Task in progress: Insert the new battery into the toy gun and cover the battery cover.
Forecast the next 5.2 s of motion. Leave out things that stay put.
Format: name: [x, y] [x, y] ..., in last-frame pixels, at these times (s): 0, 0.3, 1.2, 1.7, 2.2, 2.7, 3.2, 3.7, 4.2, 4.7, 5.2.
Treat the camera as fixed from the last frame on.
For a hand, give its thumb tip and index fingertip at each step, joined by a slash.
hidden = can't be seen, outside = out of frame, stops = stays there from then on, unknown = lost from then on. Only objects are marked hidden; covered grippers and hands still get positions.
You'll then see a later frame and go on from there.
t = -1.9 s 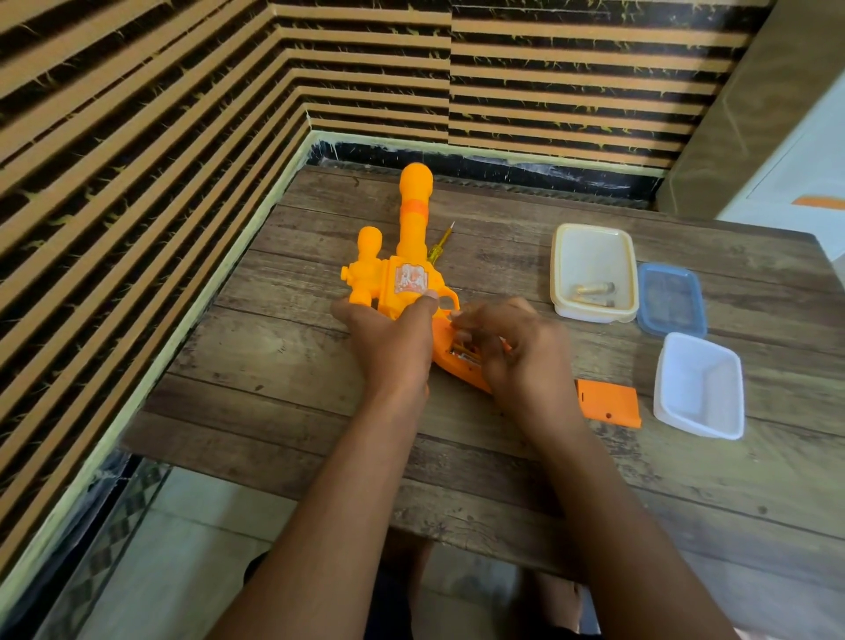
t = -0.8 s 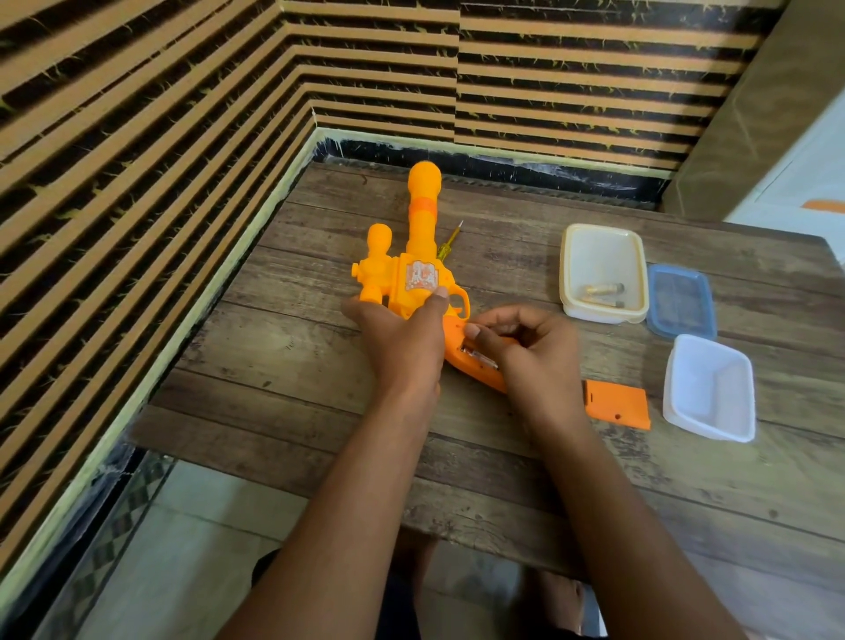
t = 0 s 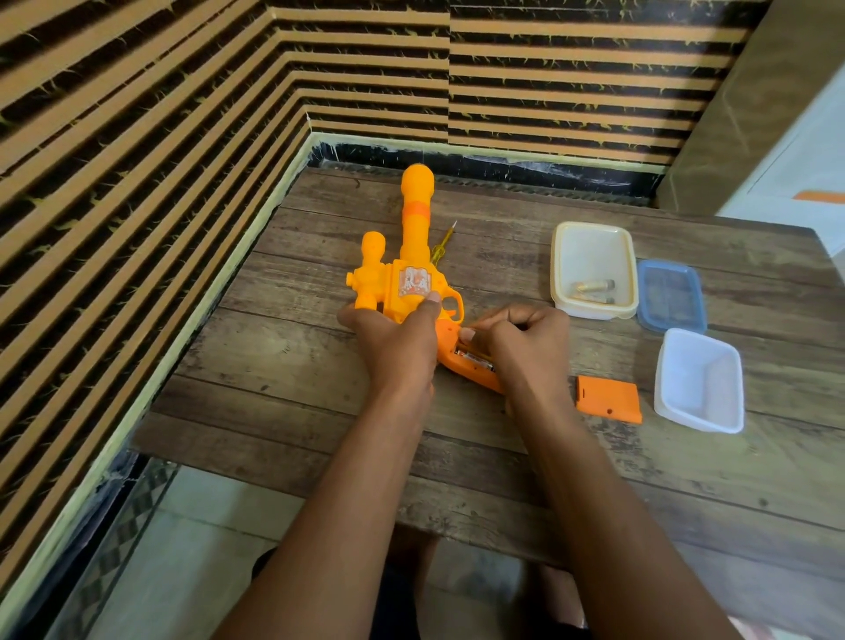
orange battery cover: [609, 399] [609, 399] [609, 399] [609, 399] [609, 399] [609, 399] [609, 399] [609, 399] [591, 391] [553, 349] [500, 346]
right hand: [470, 335]/[468, 332] [475, 336]/[471, 337] [480, 336]/[472, 341] [467, 337]/[470, 336] [474, 334]/[477, 339] [475, 339]/[467, 339] [466, 345]/[481, 337] [584, 357]/[565, 348] [590, 392]/[583, 364] [568, 349]/[550, 324] [480, 356]/[483, 337]

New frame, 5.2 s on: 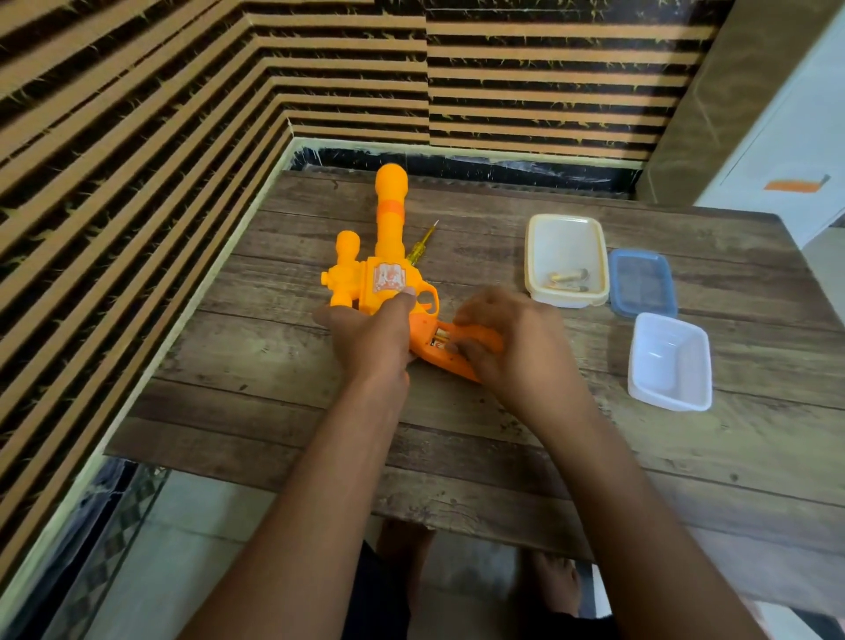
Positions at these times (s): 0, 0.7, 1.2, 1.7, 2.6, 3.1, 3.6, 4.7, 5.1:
orange battery cover: [475, 338] [477, 349] [467, 357] [447, 366] [442, 336] stops
right hand: [457, 349]/[459, 330] [471, 364]/[466, 339] [457, 381]/[455, 354] [435, 384]/[438, 367] [461, 356]/[451, 349] [559, 351]/[532, 343] [554, 389]/[530, 395] [461, 345]/[460, 345] [472, 355]/[461, 349]

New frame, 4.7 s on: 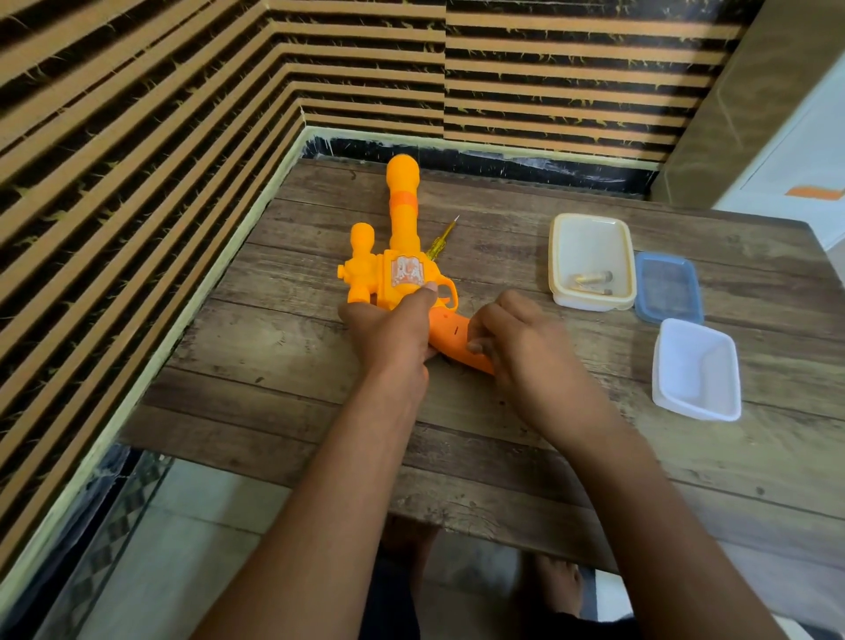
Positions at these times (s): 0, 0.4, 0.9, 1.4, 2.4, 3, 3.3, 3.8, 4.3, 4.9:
orange and yellow toy gun: [407, 276] [406, 275] [407, 275] [406, 276] [406, 276] [404, 272] [381, 263] [372, 261] [393, 263] [406, 268]
orange battery cover: [459, 337] [459, 337] [459, 337] [459, 337] [459, 337] [465, 336] [438, 334] [432, 335] [459, 329] [465, 339]
yellow screwdriver: [441, 239] [441, 239] [441, 239] [441, 239] [441, 239] [441, 239] [441, 239] [430, 256] [520, 267] [531, 287]
tiny metal screw: hidden hidden hidden [474, 350] hidden hidden [440, 345] [430, 345] [459, 338] [469, 348]
left hand: [437, 285]/[391, 285] [437, 283]/[392, 283] [436, 284]/[391, 286] [437, 284]/[390, 284] [436, 283]/[392, 282] [433, 284]/[396, 273] [410, 275]/[379, 270] [401, 276]/[374, 274] [443, 289]/[413, 277] [455, 298]/[430, 288]
right hand: [482, 343]/[481, 343] [492, 354]/[482, 347] [495, 357]/[480, 347] [481, 345]/[483, 343] [464, 348]/[488, 336] [469, 344]/[484, 330] [481, 271]/[460, 268] [449, 260]/[438, 241] [514, 285]/[511, 265] [524, 282]/[535, 280]

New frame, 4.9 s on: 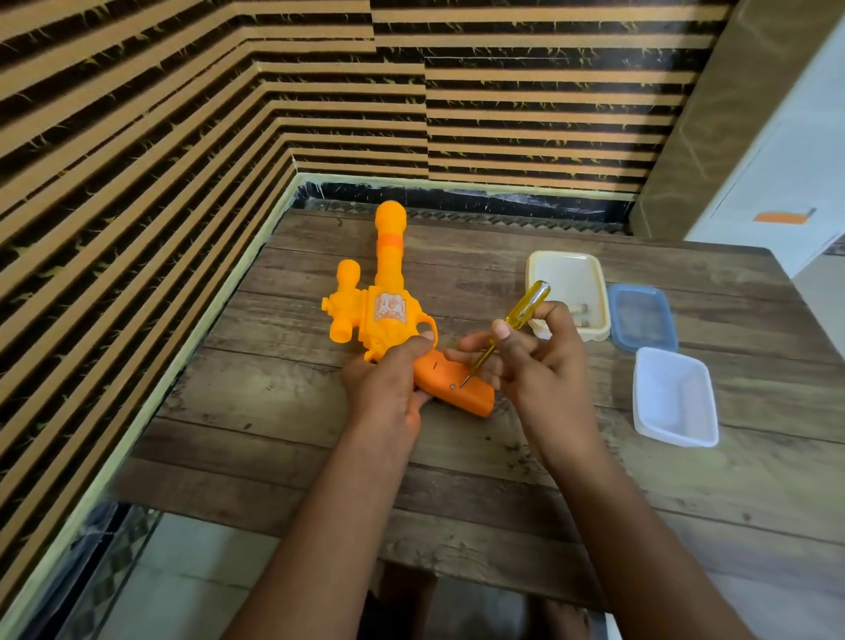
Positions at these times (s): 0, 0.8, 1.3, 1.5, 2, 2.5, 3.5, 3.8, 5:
yellow screwdriver: [508, 327] [489, 330] [474, 343] [477, 346] [475, 344] [475, 347] [472, 348] [471, 347] [467, 354]
right hand: [501, 323]/[511, 320] [469, 339]/[497, 289] [472, 331]/[481, 290] [484, 323]/[484, 284] [492, 324]/[475, 292] [492, 316]/[486, 285] [485, 321]/[482, 283] [488, 321]/[472, 283] [473, 326]/[469, 297]

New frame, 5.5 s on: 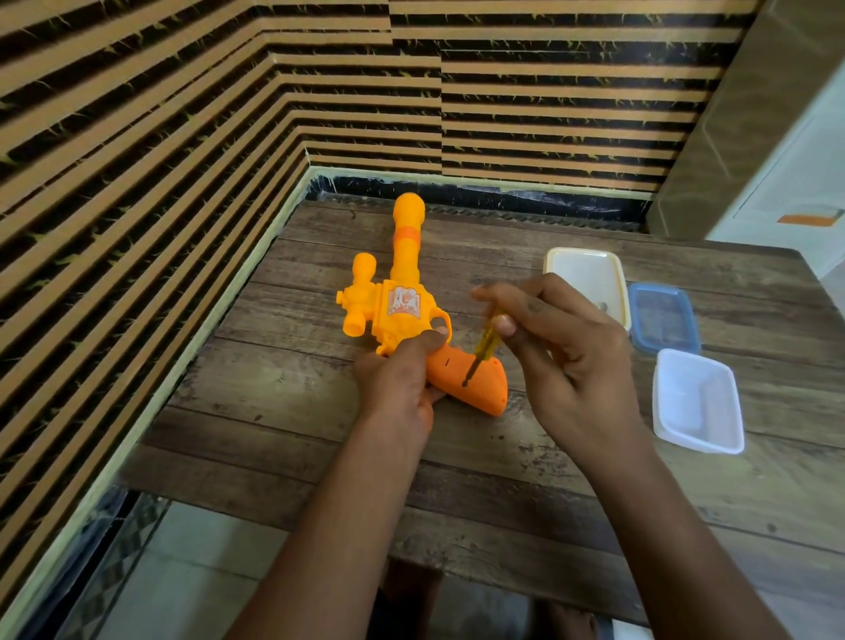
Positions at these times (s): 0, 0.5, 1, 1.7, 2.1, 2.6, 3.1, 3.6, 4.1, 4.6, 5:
orange and yellow toy gun: [404, 306] [404, 305] [404, 305] [406, 306] [407, 306] [408, 306] [409, 305] [408, 303] [381, 322] [374, 333] [386, 332]
orange battery cover: [466, 373] [465, 373] [464, 374] [462, 375] [464, 377] [464, 376] [463, 375] [462, 375] [423, 407] [417, 417] [415, 413]
yellow screwdriver: [486, 342] [489, 339] [488, 343] [482, 353] [479, 350] [476, 349] [477, 352] [488, 349] [471, 335] [458, 324] [458, 338]
left hand: [451, 333]/[425, 323] [447, 335]/[425, 324] [449, 334]/[421, 324] [453, 330]/[425, 324] [452, 333]/[421, 326] [452, 334]/[427, 322] [454, 333]/[428, 322] [453, 334]/[429, 323] [414, 344]/[382, 356] [409, 356]/[356, 373] [429, 320]/[418, 320]
right hand: [506, 319]/[481, 290] [516, 323]/[481, 294] [518, 338]/[475, 308] [505, 331]/[485, 304] [491, 330]/[474, 296] [512, 335]/[474, 293] [497, 337]/[481, 297] [505, 333]/[503, 304] [489, 327]/[468, 313] [468, 382]/[443, 361] [543, 347]/[518, 321]

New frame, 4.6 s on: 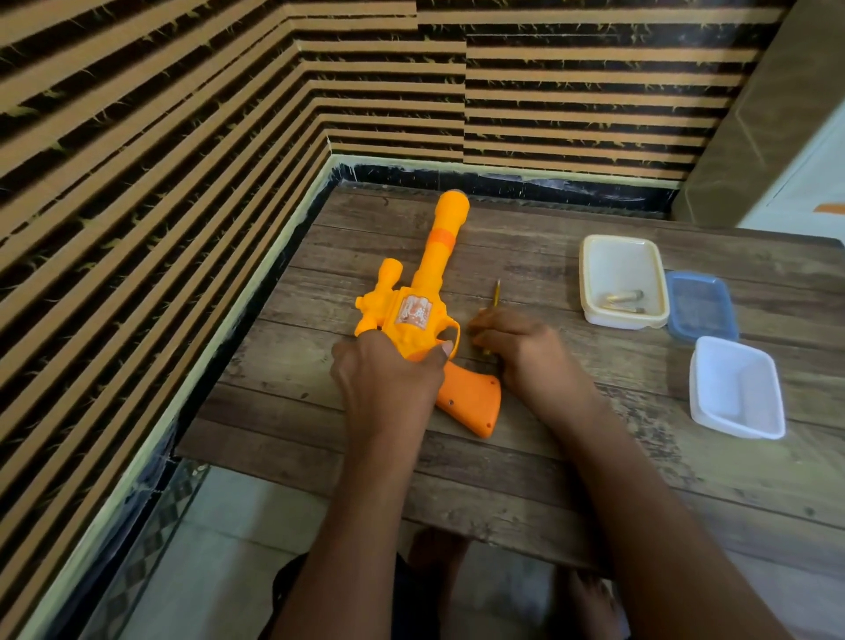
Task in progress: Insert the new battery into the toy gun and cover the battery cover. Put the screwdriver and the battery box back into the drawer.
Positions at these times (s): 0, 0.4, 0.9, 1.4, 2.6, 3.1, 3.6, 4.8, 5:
yellow screwdriver: [494, 309] [494, 321] [494, 321] [494, 321] [494, 321] [494, 321] [494, 321] [578, 244] [570, 219]
small white plastic box: [737, 388] [737, 388] [717, 393] [663, 382] [661, 385] [652, 372] [693, 380] [655, 267] [629, 242]
blue plastic lid: [701, 306] [701, 306] [701, 306] [704, 306] [652, 374] [642, 360] [679, 369] [646, 266] [624, 240]
left hand: [449, 337]/[396, 353] [474, 301]/[462, 301] [684, 359]/[667, 351] [626, 367]/[627, 348] [634, 349]/[625, 355] [615, 304]/[623, 349] [659, 300]/[661, 357] [616, 252]/[604, 272] [604, 228]/[606, 244]
right hand: [503, 364]/[479, 344] [582, 330]/[558, 304] [754, 343]/[741, 328] [707, 357]/[697, 327] [650, 378]/[691, 343] [658, 356]/[680, 363] [745, 298]/[717, 373] [744, 193]/[694, 262] [696, 227]/[675, 275]

